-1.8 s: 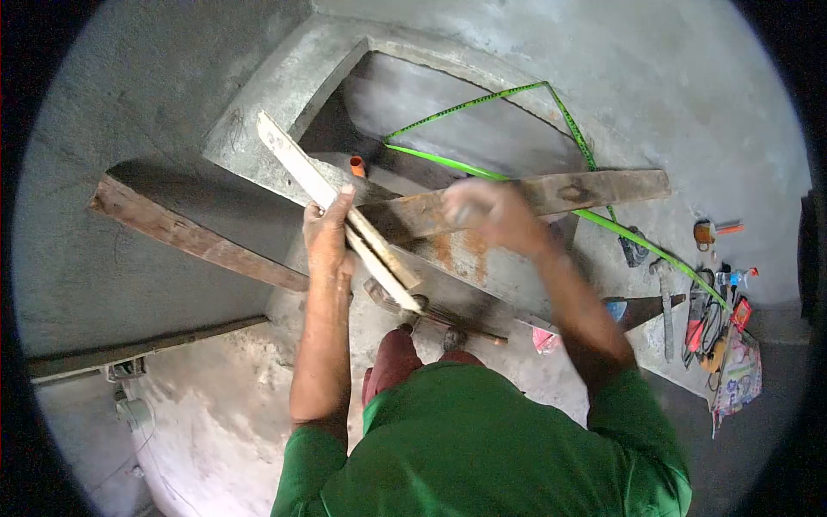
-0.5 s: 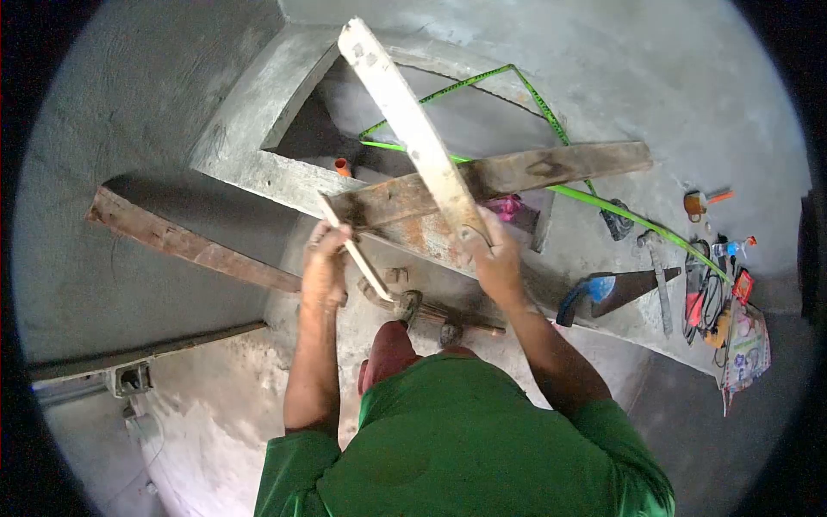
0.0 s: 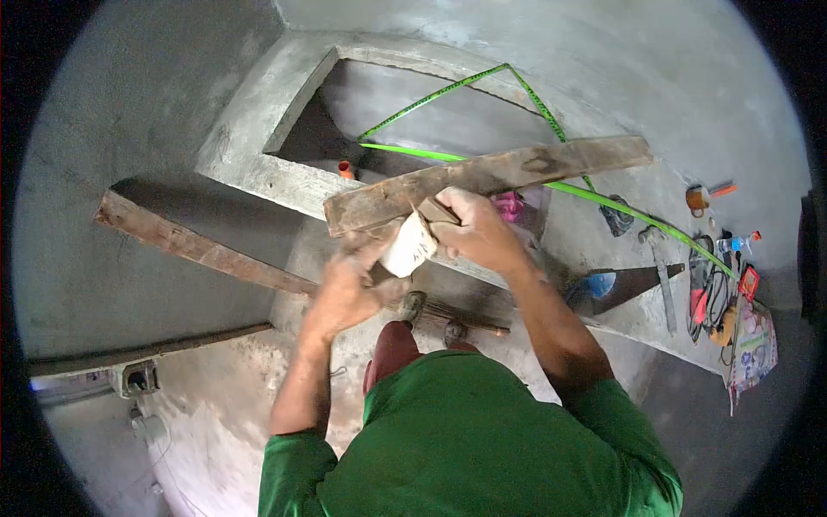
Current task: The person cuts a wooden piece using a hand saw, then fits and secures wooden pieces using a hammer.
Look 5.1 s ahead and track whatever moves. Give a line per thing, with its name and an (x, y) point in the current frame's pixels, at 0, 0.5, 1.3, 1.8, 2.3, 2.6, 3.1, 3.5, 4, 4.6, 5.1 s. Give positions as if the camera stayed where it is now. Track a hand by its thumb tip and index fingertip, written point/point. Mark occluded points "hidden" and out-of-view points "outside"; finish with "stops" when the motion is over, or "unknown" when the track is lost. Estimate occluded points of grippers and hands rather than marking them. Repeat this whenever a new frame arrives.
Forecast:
long white-painted wooden slat: (426, 226) (394, 256) (488, 231) (629, 282) (574, 300) (488, 178) (397, 204) (373, 181) (350, 159) (346, 202) (363, 194)
short splintered wooden piece: (408, 246) (379, 231) (400, 215) (566, 242) (552, 257) stops
hand saw with blue handle: (618, 286) (618, 286) (618, 286) (618, 286) (618, 286) (617, 285) (663, 272) (683, 259) (698, 267) (506, 177) (382, 227)
left hand: (402, 285)/(395, 226) (389, 254)/(358, 221) (426, 191)/(424, 182) (588, 246)/(593, 201) (510, 306)/(511, 257) (438, 252)/(418, 224) (367, 266)/(353, 243) (342, 235)/(329, 209) (327, 216)/(322, 193) (267, 205)/(254, 190) (325, 209)/(316, 210)
right hand: (432, 228)/(434, 211) (402, 237)/(397, 246) (485, 256)/(481, 259) (637, 283)/(610, 286) (597, 310)/(604, 305) (565, 312)/(594, 288) (618, 274)/(627, 267) (682, 257)/(692, 258) (736, 301)/(735, 271) (497, 316)/(513, 307) (427, 313)/(433, 282)

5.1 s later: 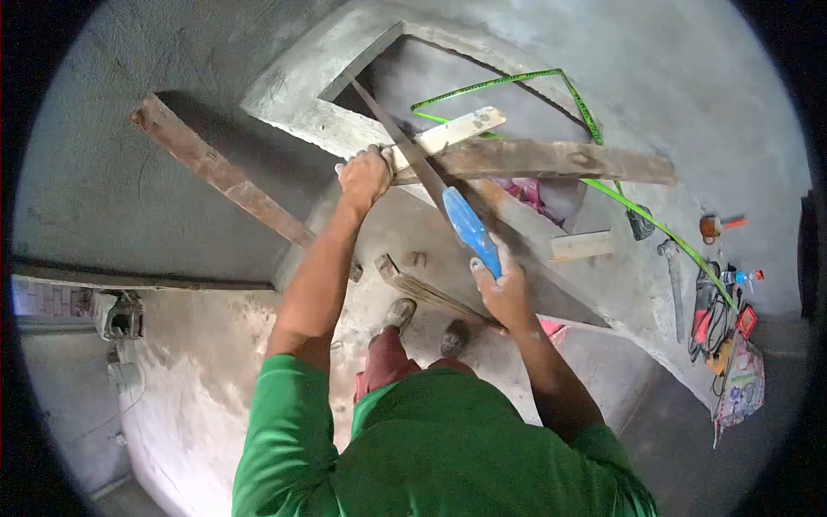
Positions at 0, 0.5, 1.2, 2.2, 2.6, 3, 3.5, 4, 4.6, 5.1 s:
long white-painted wooden slat: (433, 140) (438, 138) (440, 137) (442, 134) (440, 135) (446, 131) (443, 130) (456, 130) (466, 142) (549, 240)
hand saw with blue handle: (433, 185) (432, 185) (447, 203) (409, 144) (461, 215) (406, 139) (394, 130) (613, 166) (638, 234) (643, 246)
left hand: (388, 150)/(375, 153) (390, 145)/(380, 158) (393, 145)/(381, 155) (393, 144)/(382, 155) (393, 143)/(381, 154) (393, 142)/(380, 149) (390, 144)/(377, 154) (398, 142)/(380, 153) (423, 201)/(390, 170) (486, 287)/(466, 248)
right hand: (478, 262)/(488, 232) (475, 254)/(487, 232) (491, 287)/(506, 260) (451, 200)/(460, 180) (510, 286)/(522, 263) (444, 197)/(455, 177) (430, 181)/(438, 167) (633, 293)/(625, 278) (641, 290)/(654, 286) (594, 187)/(579, 170)

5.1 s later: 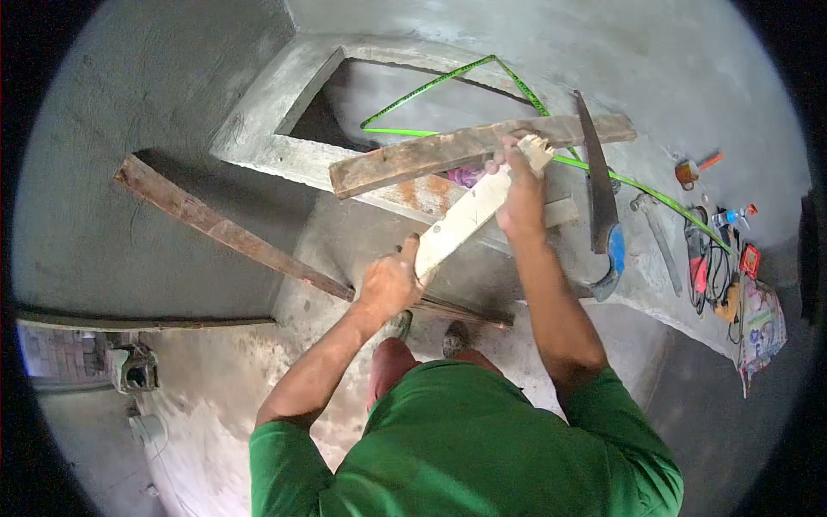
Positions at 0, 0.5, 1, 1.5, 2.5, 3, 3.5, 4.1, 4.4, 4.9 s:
long white-painted wooden slat: (476, 211) (438, 212) (454, 209) (403, 258) (421, 327) (593, 255) (637, 257) (641, 267) stops
short splintered wooden piece: (560, 213) (560, 213) (560, 213) (560, 213) (560, 213) (560, 213) (564, 208) (430, 215) (365, 209) (349, 171)
short sawn wooden piece: hidden (385, 247) (415, 299) (359, 239) (199, 211) (397, 220) (404, 219) (412, 218) (346, 204) hidden
left hand: (434, 271)/(409, 238) (383, 214)/(404, 213) (422, 275)/(433, 279) (350, 202)/(380, 211) (235, 193)/(237, 203) (425, 215)/(417, 204) (558, 226)/(551, 203) (416, 200)/(438, 209) (366, 195)/(375, 186) (330, 186)/(331, 184)
right hand: (509, 148)/(496, 138) (500, 200)/(486, 197) (433, 223)/(436, 204) (429, 330)/(424, 315) (439, 337)/(428, 289) (587, 236)/(595, 221) (637, 248)/(648, 237) (440, 253)/(451, 219) (373, 237)/(384, 206) (356, 176)/(365, 163)

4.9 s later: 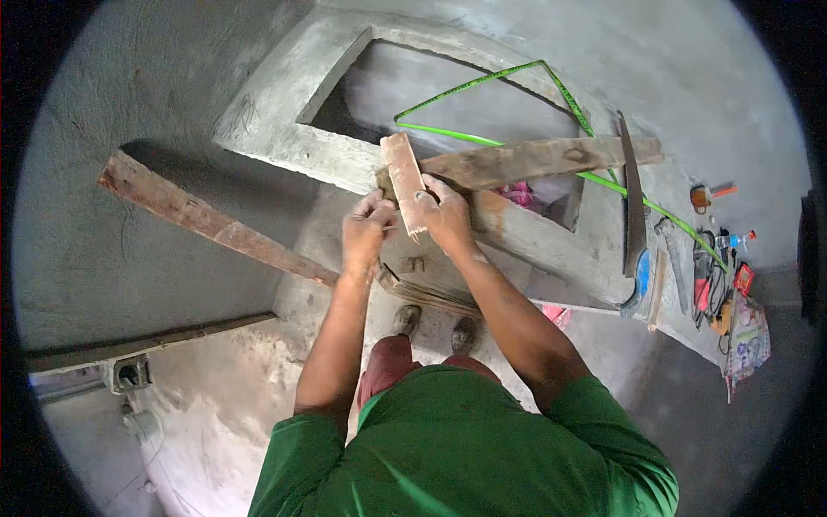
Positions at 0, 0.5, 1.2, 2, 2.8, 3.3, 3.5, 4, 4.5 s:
claw hammer: (676, 261) (676, 261) (676, 261) (676, 261) (676, 261) (676, 261) (676, 261) (666, 261) (681, 318)
left hand: (387, 203)/(383, 196) (400, 215)/(394, 200) (400, 219)/(385, 202) (370, 189)/(372, 177) (375, 190)/(371, 184) (343, 291)/(338, 289) (407, 336)/(402, 332) (478, 400)/(470, 397) (632, 361)/(634, 352)
right hand: (420, 194)/(426, 176) (414, 201)/(416, 188) (421, 206)/(418, 192) (401, 204)/(409, 185) (415, 212)/(432, 193) (617, 330)/(612, 323) (675, 316)/(677, 309) (674, 296)/(675, 289) (679, 357)/(678, 351)

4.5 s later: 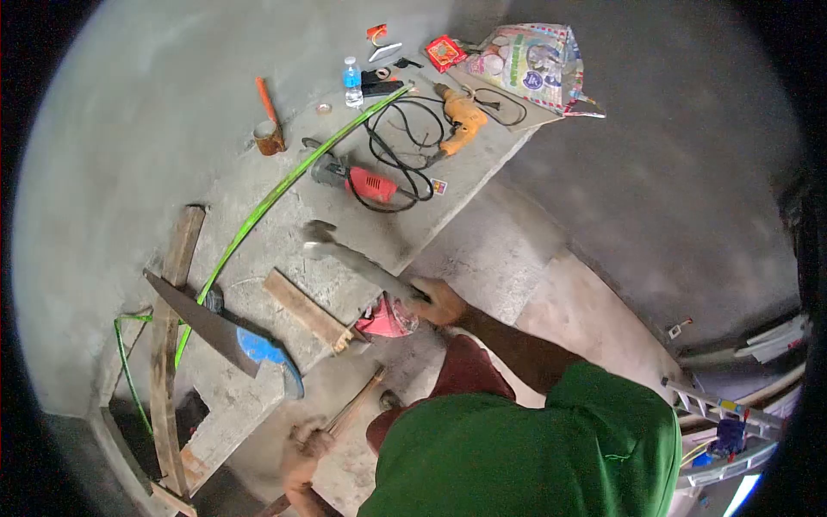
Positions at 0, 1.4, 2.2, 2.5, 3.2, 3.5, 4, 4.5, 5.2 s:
claw hammer: (362, 266) (545, 309) (546, 294) (539, 281) (445, 327) (400, 392) (252, 466) (187, 497) (175, 512)
left hand: (324, 439)/(323, 423) (281, 164)/(272, 157) (417, 141)/(415, 142) (418, 132)/(411, 133) (204, 492)/(203, 492) outside outside outside (163, 507)/(159, 504)
right hand: (405, 308)/(406, 293) (552, 327)/(552, 319) (552, 313)/(554, 314) (554, 299)/(555, 302) (468, 324)/(475, 327) (405, 393)/(414, 393) (250, 490)/(252, 485) outside/(180, 511) outside

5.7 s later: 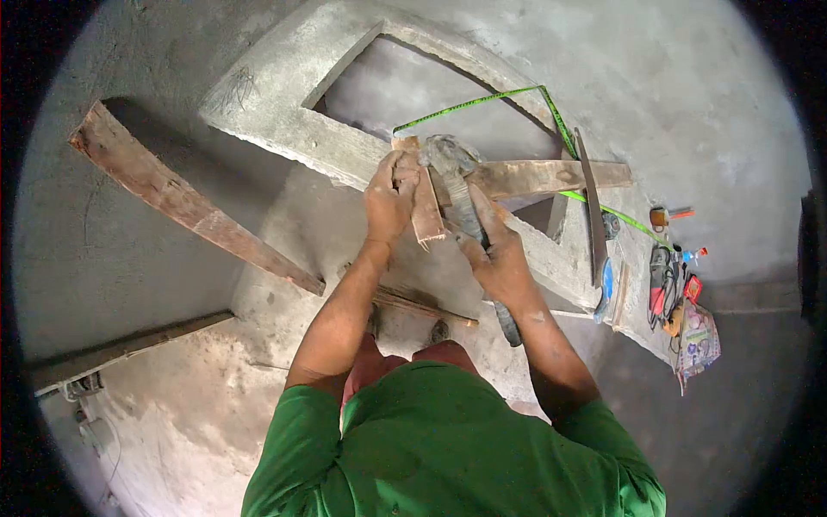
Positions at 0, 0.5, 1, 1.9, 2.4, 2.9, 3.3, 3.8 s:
short splintered wooden piece: (421, 194) (422, 195) (420, 190) (415, 177) (413, 172) (412, 173) (409, 172) (415, 187)
claw hammer: (472, 222) (465, 225) (482, 227) (489, 246) (493, 244) (493, 237) (484, 229) (479, 223)
left hand: (410, 175)/(398, 151) (411, 178)/(402, 152) (422, 189)/(393, 165) (443, 207)/(411, 199) (447, 207)/(409, 198) (439, 206)/(408, 201) (439, 203)/(409, 201) (420, 209)/(395, 197)
right hand: (465, 241)/(476, 186) (465, 245)/(471, 192) (477, 243)/(484, 192) (482, 247)/(490, 207) (486, 248)/(489, 207) (488, 241)/(490, 199) (481, 236)/(479, 191) (476, 230)/(475, 188)

